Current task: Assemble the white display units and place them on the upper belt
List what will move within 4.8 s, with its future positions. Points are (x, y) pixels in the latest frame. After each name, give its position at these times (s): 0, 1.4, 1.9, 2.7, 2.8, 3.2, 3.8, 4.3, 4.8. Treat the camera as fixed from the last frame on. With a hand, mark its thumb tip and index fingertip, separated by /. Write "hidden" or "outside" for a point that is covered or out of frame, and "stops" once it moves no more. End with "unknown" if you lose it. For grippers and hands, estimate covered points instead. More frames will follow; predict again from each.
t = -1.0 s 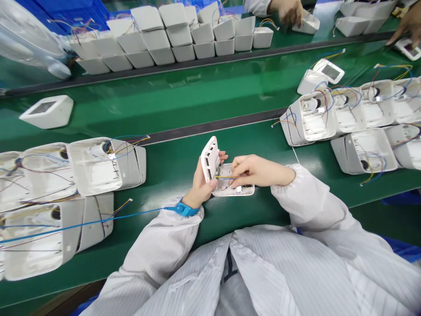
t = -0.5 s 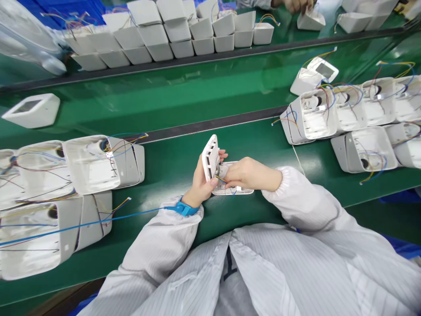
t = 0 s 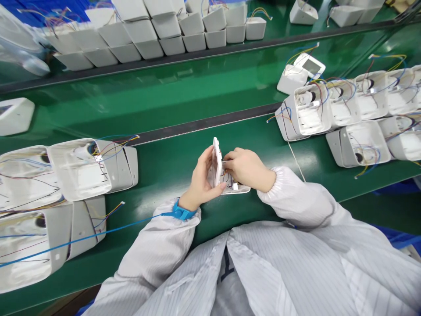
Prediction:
white display panel: (216, 162) (224, 173) (209, 180) (196, 170) (190, 159) (181, 182) (175, 167) (65, 100) (65, 100)
white base housing with wires: (234, 184) (220, 162) (211, 165) (200, 164) (196, 159) (183, 168) (171, 155) (72, 109) (72, 109)
white base housing with wires: (291, 80) (291, 80) (291, 80) (291, 80) (291, 80) (291, 80) (291, 80) (216, 91) (210, 121)
left hand: (227, 186)/(213, 148) (226, 171)/(220, 151) (219, 166)/(220, 158) (204, 157)/(208, 150) (194, 154)/(200, 146) (220, 169)/(197, 140) (212, 160)/(190, 140) (203, 156)/(205, 150) (190, 150)/(184, 137)
right hand: (226, 167)/(226, 170) (222, 152)/(222, 142) (223, 150)/(224, 147) (225, 148)/(222, 135) (220, 156)/(219, 144) (219, 166)/(215, 150) (224, 146)/(222, 132) (207, 100)/(211, 90) (231, 115)/(233, 125)

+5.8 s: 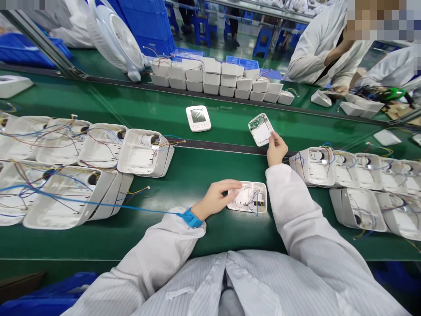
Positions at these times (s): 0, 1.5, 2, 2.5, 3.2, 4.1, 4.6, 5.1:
white display panel: (261, 129) (244, 172) (242, 176) (244, 176) (251, 176) (264, 175) (277, 170) (267, 168)
left hand: (238, 192)/(243, 189) (237, 194)/(241, 179) (239, 196)/(241, 186) (239, 196)/(241, 181) (239, 197)/(242, 184) (242, 202)/(237, 164) (236, 193)/(242, 173) (234, 198)/(241, 175)
right hand: (272, 136)/(271, 132) (240, 187)/(241, 189) (242, 183)/(241, 188) (242, 184)/(242, 187) (241, 185)/(241, 172) (241, 191)/(238, 192) (244, 186)/(244, 187) (240, 182)/(243, 184)

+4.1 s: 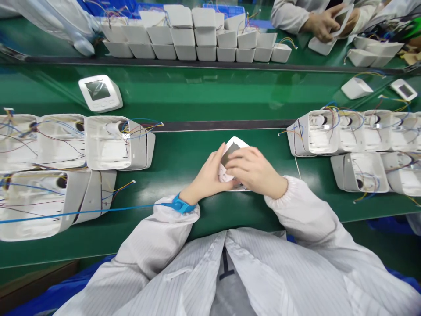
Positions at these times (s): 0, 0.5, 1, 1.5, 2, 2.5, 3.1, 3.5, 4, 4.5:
white display panel: (232, 158) (220, 154) (220, 157) (223, 160) (224, 158) (228, 160) (229, 159) (226, 157) (228, 158) (236, 163)
left hand: (236, 184)/(226, 143) (227, 176)/(233, 152) (226, 181)/(232, 155) (232, 184)/(232, 153) (230, 182)/(233, 154) (233, 183)/(235, 154) (234, 182)/(236, 153) (233, 180)/(236, 157) (235, 181)/(235, 154) (243, 184)/(238, 148)
right hand: (232, 173)/(229, 174) (238, 166)/(238, 167) (233, 162)/(236, 164) (235, 163)/(234, 164) (236, 162)/(232, 163) (237, 163)/(237, 168) (235, 162)/(236, 164) (235, 185)/(244, 185) (238, 175)/(239, 177) (243, 167)/(241, 169)

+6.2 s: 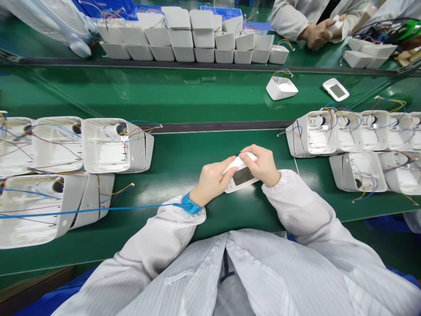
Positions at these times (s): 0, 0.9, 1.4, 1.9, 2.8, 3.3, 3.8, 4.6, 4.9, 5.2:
white base housing with wires: (238, 166) (221, 149) (213, 156) (211, 146) (85, 84) stops
white display panel: (241, 176) (216, 148) (207, 165) (201, 156) (77, 77) stops
white base housing with wires: (282, 88) (282, 88) (282, 88) (282, 88) (237, 84) (220, 107) (229, 166) (230, 171) (231, 171) (231, 167)
white display panel: (335, 90) (335, 90) (335, 90) (335, 90) (335, 90) (335, 90) (335, 90) (335, 90) (271, 82) (243, 75)
left hand: (235, 169)/(237, 158) (209, 148)/(212, 140) (232, 161)/(219, 144) (229, 157)/(212, 135) (227, 158)/(229, 151) (203, 147)/(208, 140) (223, 156)/(227, 153) (224, 156)/(228, 162) stops
right hand: (240, 154)/(241, 156) (233, 163)/(231, 154) (234, 162)/(233, 151) (240, 148)/(244, 142) (230, 101)/(237, 85) (241, 115)/(238, 121) (246, 119)/(246, 117) (267, 100)/(272, 97) (264, 99)/(271, 95) (261, 100)/(264, 90)

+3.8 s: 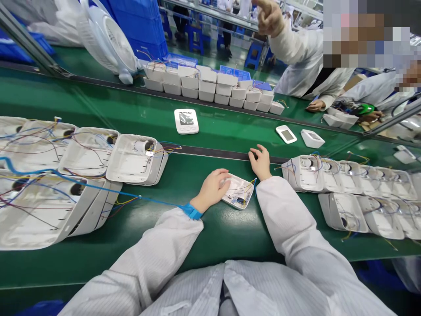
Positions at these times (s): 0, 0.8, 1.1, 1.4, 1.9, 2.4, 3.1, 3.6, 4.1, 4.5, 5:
white base housing with wires: (237, 190) (235, 195) (236, 195) (236, 191) (243, 199) stops
white display panel: (286, 134) (286, 134) (273, 130) (255, 126) (247, 163) (226, 175) (234, 183) (235, 185) (233, 184) (234, 185) (234, 188)
left hand: (228, 180)/(231, 179) (229, 181)/(231, 187) (230, 181)/(232, 187) (229, 180)/(232, 185) (230, 190)/(233, 178) (211, 168)/(235, 169) (232, 194)/(236, 182) (236, 196)/(238, 190) (236, 194)/(238, 185) (236, 195)/(238, 186) (236, 195)/(241, 188)
right hand: (250, 152)/(250, 150) (267, 139)/(271, 137) (265, 138)/(270, 136) (263, 139)/(265, 132) (264, 178)/(265, 161) (257, 180)/(255, 188) (237, 191)/(237, 192) (239, 187)/(240, 191) (240, 184)/(241, 189) (240, 182)/(243, 185) (238, 184)/(240, 171)

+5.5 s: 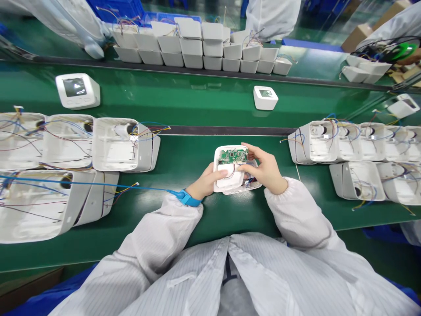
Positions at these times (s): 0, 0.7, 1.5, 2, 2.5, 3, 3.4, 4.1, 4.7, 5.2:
white base housing with wires: (244, 182) (244, 182) (244, 182) (244, 182) (244, 182) (244, 182) (244, 182) (244, 182) (251, 177) (252, 176)
white display panel: (230, 167) (235, 161) (217, 155) (217, 154) (220, 153) (225, 155) (222, 153) (226, 156) (240, 171) (243, 173)
left hand: (230, 172)/(239, 162) (238, 181)/(231, 142) (224, 177)/(226, 150) (222, 176)/(228, 151) (224, 174)/(232, 153) (229, 174)/(234, 154) (228, 171)/(231, 153) (232, 176)/(232, 150) (235, 187)/(245, 156) (242, 190)/(244, 158)
right hand: (237, 166)/(241, 147) (237, 169)/(232, 160) (230, 162)/(233, 164) (230, 160)/(228, 160) (232, 161)/(229, 163) (231, 160)/(230, 164) (233, 175)/(232, 171) (234, 168)/(232, 169) (244, 167)/(238, 165) (241, 153)/(238, 148)

